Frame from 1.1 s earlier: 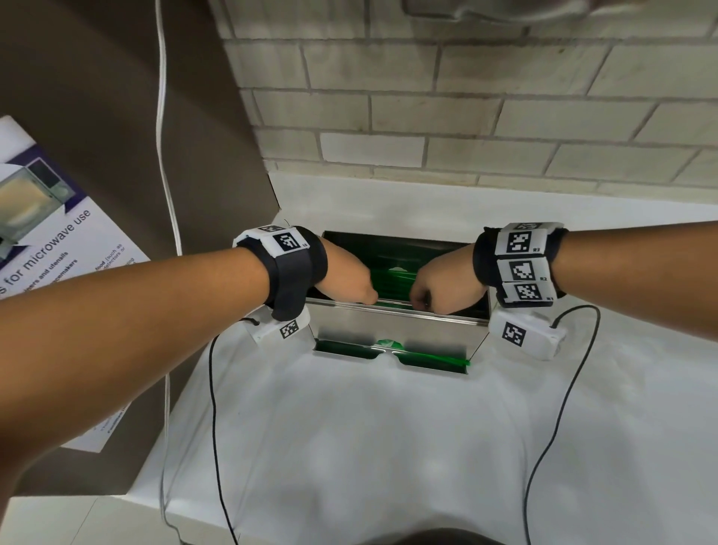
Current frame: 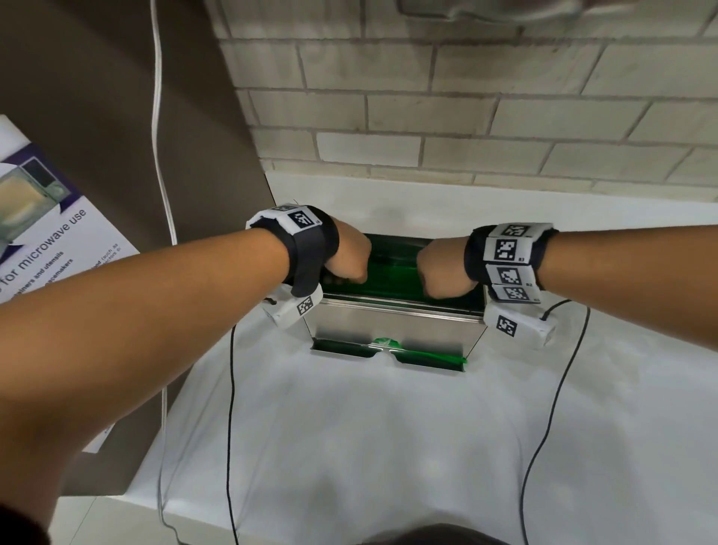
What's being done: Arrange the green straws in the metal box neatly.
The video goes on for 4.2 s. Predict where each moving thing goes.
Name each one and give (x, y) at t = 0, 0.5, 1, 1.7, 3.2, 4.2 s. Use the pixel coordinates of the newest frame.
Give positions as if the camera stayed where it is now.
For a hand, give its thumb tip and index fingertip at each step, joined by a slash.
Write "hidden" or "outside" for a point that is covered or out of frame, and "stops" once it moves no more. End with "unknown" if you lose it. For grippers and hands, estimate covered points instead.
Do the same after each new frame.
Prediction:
left hand: (362, 275)/(340, 280) (370, 276)/(356, 266) (367, 276)/(349, 270) (365, 276)/(368, 260) (365, 277)/(350, 279) (359, 282)/(334, 284)
right hand: (428, 283)/(451, 289) (427, 395)/(413, 389) (449, 377)/(447, 378) (462, 366)/(447, 368) (421, 289)/(437, 286) (425, 276)/(437, 281)

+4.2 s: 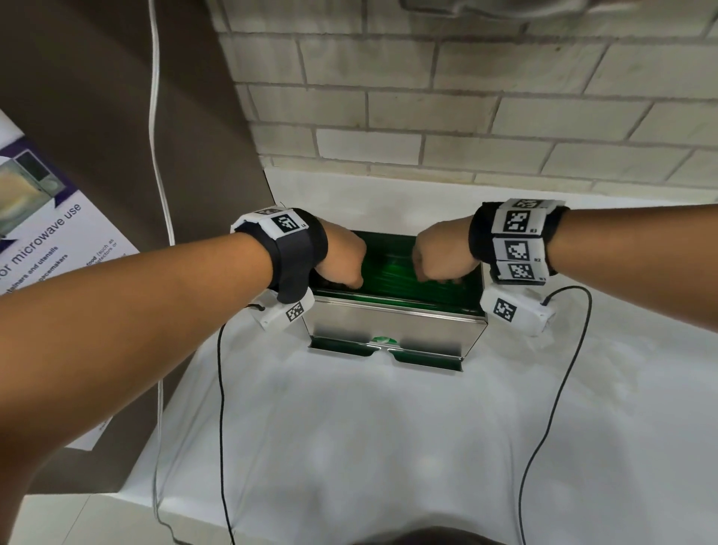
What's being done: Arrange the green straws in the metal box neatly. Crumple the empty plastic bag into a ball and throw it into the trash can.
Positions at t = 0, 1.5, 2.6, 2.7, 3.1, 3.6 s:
clear plastic zip bag: (581, 337) (581, 337) (565, 372) (558, 397) outside outside
left hand: (358, 280)/(333, 282) (362, 276)/(334, 285) (336, 246)/(331, 250) (337, 242)/(323, 254) (342, 378)/(346, 356) (350, 415)/(318, 343)
right hand: (425, 275)/(437, 280) (434, 293)/(433, 293) (539, 366)/(537, 338) (543, 371)/(542, 367) (385, 430)/(385, 424) (343, 367)/(316, 347)

